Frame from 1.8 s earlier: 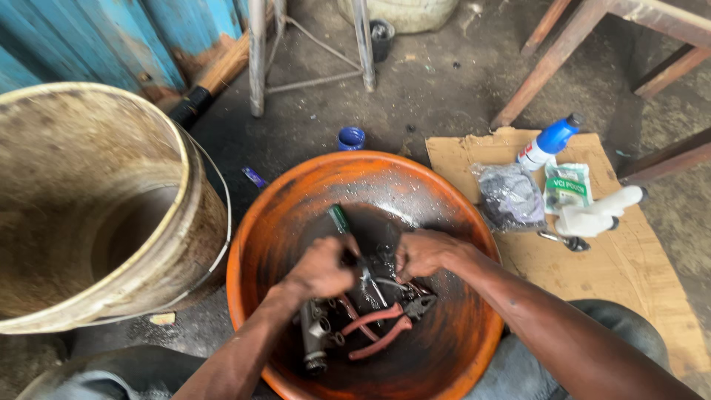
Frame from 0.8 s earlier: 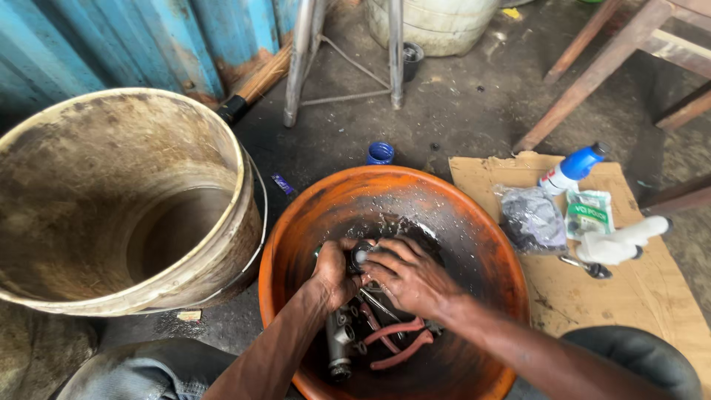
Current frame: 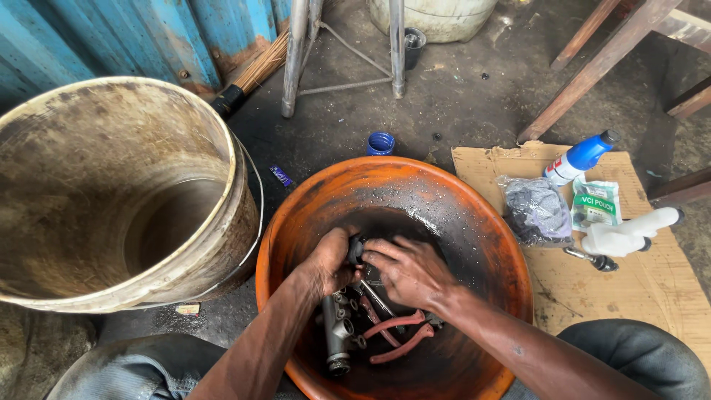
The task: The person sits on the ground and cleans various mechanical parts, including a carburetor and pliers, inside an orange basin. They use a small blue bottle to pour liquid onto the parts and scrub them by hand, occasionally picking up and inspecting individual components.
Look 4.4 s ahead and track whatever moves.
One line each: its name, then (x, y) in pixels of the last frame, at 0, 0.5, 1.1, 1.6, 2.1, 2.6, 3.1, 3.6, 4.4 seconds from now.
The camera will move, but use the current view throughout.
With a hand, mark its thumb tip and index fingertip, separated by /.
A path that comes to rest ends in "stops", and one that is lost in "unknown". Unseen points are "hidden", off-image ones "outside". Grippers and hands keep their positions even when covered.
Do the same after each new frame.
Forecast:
small black cylindrical part: (355, 250) (356, 250) (358, 251) (362, 247) (367, 245) (378, 239) (374, 251) (350, 220) (346, 194)
left hand: (357, 231)/(368, 242) (369, 222)/(379, 227) (359, 230)/(362, 246) (361, 214)/(366, 246) (379, 272)/(377, 237) (388, 260)/(384, 230) (384, 275)/(382, 245) (361, 239)/(356, 219) (358, 207)/(343, 184)
right hand: (390, 271)/(367, 257) (377, 255)/(372, 242) (371, 268)/(359, 261) (392, 252)/(377, 238) (382, 219)/(376, 237) (388, 231)/(382, 226) (373, 249)/(381, 241) (409, 248)/(386, 246) (401, 152)/(441, 108)

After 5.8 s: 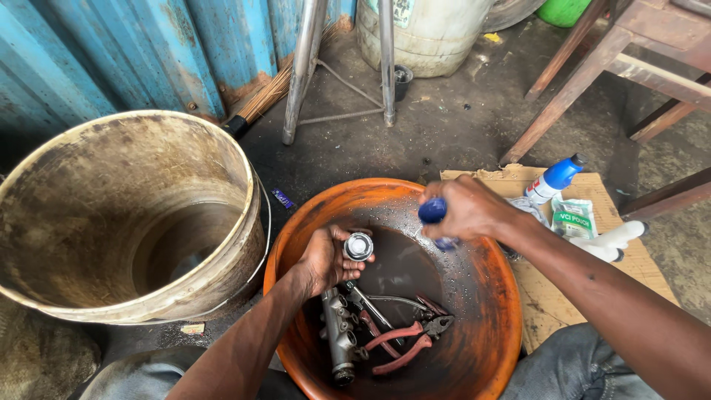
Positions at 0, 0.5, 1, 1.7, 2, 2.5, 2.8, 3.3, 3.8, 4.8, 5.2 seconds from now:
small black cylindrical part: (358, 247) (363, 261) (366, 254) (374, 250) (361, 238) (361, 233) (363, 223) (381, 236) (482, 251) hidden hidden
small open blue bottle: (437, 220) (399, 264) (438, 246) (409, 224) (418, 158) (394, 162) (403, 162) stops
left hand: (344, 236)/(367, 240) (353, 249)/(373, 256) (376, 265)/(367, 248) (389, 270)/(388, 236) (366, 255)/(369, 224) (363, 247)/(360, 221) (364, 239)/(366, 209) (379, 249)/(389, 228) (482, 260)/(481, 230) (394, 302)/(402, 278) (390, 310)/(389, 298)
right hand: (426, 233)/(426, 202) (398, 274)/(401, 253) (432, 261)/(426, 227) (408, 239)/(400, 214) (413, 160)/(430, 132) (390, 177)/(398, 144) (399, 179)/(400, 157) (436, 193)/(438, 183) (445, 179)/(447, 169) (442, 308)/(438, 281) (455, 289)/(438, 274)

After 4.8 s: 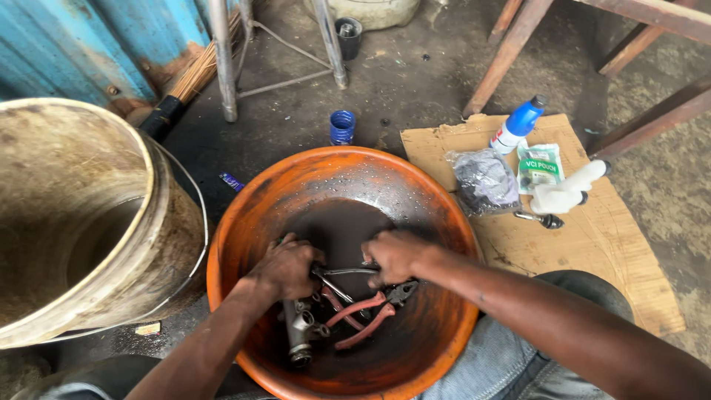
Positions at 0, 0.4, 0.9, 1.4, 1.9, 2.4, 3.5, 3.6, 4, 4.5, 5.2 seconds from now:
red-handled pliers: (374, 309) (374, 309) (374, 309) (374, 309) (347, 313) (335, 328) stops
left hand: (313, 289)/(325, 261) (310, 298)/(311, 285) (377, 282)/(358, 266) (355, 261)/(343, 249) (307, 252)/(320, 256) (322, 303)/(328, 286) (306, 244)/(326, 246) (295, 240)/(320, 247) (307, 254)/(323, 246) (298, 246)/(319, 247) (307, 251)/(318, 260)
right hand: (372, 286)/(370, 257) (386, 263)/(369, 250) (381, 252)/(367, 245) (376, 252)/(369, 244) (380, 276)/(372, 270) (374, 305)/(357, 265) (369, 291)/(339, 272) (377, 297)/(352, 286) (375, 294)/(363, 286) (370, 284)/(358, 281) (338, 254)/(340, 250)

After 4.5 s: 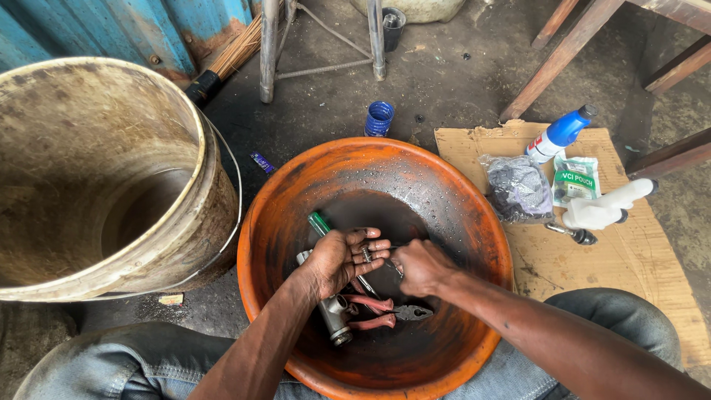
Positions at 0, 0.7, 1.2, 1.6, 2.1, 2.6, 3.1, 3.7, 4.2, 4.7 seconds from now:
handful of small metal bolts and fittings: (366, 254) (359, 260) (330, 234) (345, 247) (342, 239) (334, 230) (336, 233) (329, 234) hidden hidden
left hand: (359, 229)/(378, 233) (363, 236)/(374, 246) (329, 216)/(342, 211) (352, 227)/(371, 227) (347, 230)/(356, 214) (348, 228)/(348, 219) (331, 197)/(345, 223) (320, 210)/(337, 216) (338, 201)/(343, 207) (365, 210)/(382, 212)
right hand: (420, 277)/(407, 273) (395, 243)/(395, 239) (402, 289)/(394, 278) (378, 229)/(375, 226) (360, 299)/(351, 286) (359, 278)/(351, 275) (361, 295)/(353, 288) (393, 206)/(399, 210) (329, 208)/(326, 210) (373, 193)/(356, 192)

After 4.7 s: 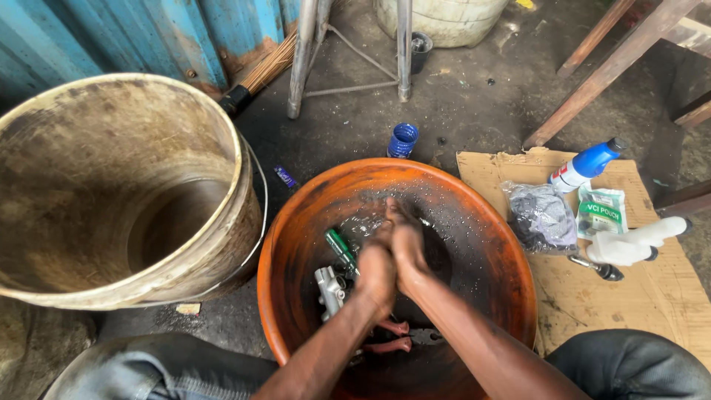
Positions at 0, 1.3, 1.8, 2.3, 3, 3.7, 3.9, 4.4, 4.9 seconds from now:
handful of small metal bolts and fittings: hidden hidden hidden (353, 242) (353, 249) (368, 259) (360, 255) (367, 258) (362, 253)
left hand: (383, 228)/(400, 231) (362, 221)/(381, 234) (363, 229)/(387, 226) (343, 225)/(358, 227) (343, 227)/(360, 233) (363, 240)/(378, 245) (359, 237)/(364, 241) (362, 238)/(382, 235) (356, 235)/(365, 237)
right hand: (393, 212)/(375, 209) (381, 237)/(373, 229) (376, 216)/(373, 209) (420, 276)/(410, 251) (431, 269)/(408, 261) (391, 254)/(383, 244) (407, 275)/(404, 271) (413, 301)/(405, 291) (401, 220)/(406, 230)

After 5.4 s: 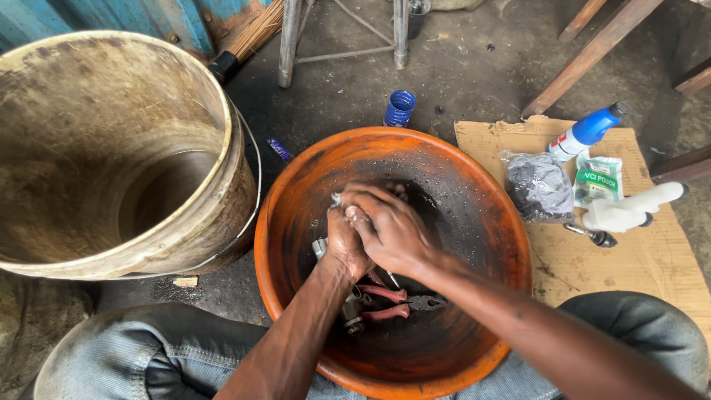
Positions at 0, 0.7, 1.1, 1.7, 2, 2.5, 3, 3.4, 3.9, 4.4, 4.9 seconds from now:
handful of small metal bolts and fittings: hidden hidden hidden (372, 222) (374, 227) (380, 235) (372, 231) (370, 234) (366, 228) (356, 221) (362, 228)
small reddish-brown handled tool: hidden hidden hidden hidden hidden hidden hidden (403, 227) (417, 213) (409, 221) hidden
left hand: (356, 205)/(378, 201) (376, 194)/(395, 193) (374, 200)/(387, 199) (357, 205)/(377, 198) (364, 207)/(386, 199) (395, 214)/(404, 221) (388, 212)/(393, 206) (384, 209)/(387, 209) (377, 209)/(385, 201) (368, 200)/(380, 204) (377, 210)/(385, 210)
right hand: (354, 217)/(351, 196) (383, 209)/(368, 207) (367, 202)/(370, 188) (383, 233)/(379, 214) (387, 238)/(375, 214) (406, 213)/(400, 207) (417, 216)/(407, 196) (412, 231)/(402, 214) (415, 211)/(408, 200) (430, 220)/(407, 211) (415, 222)/(392, 220)

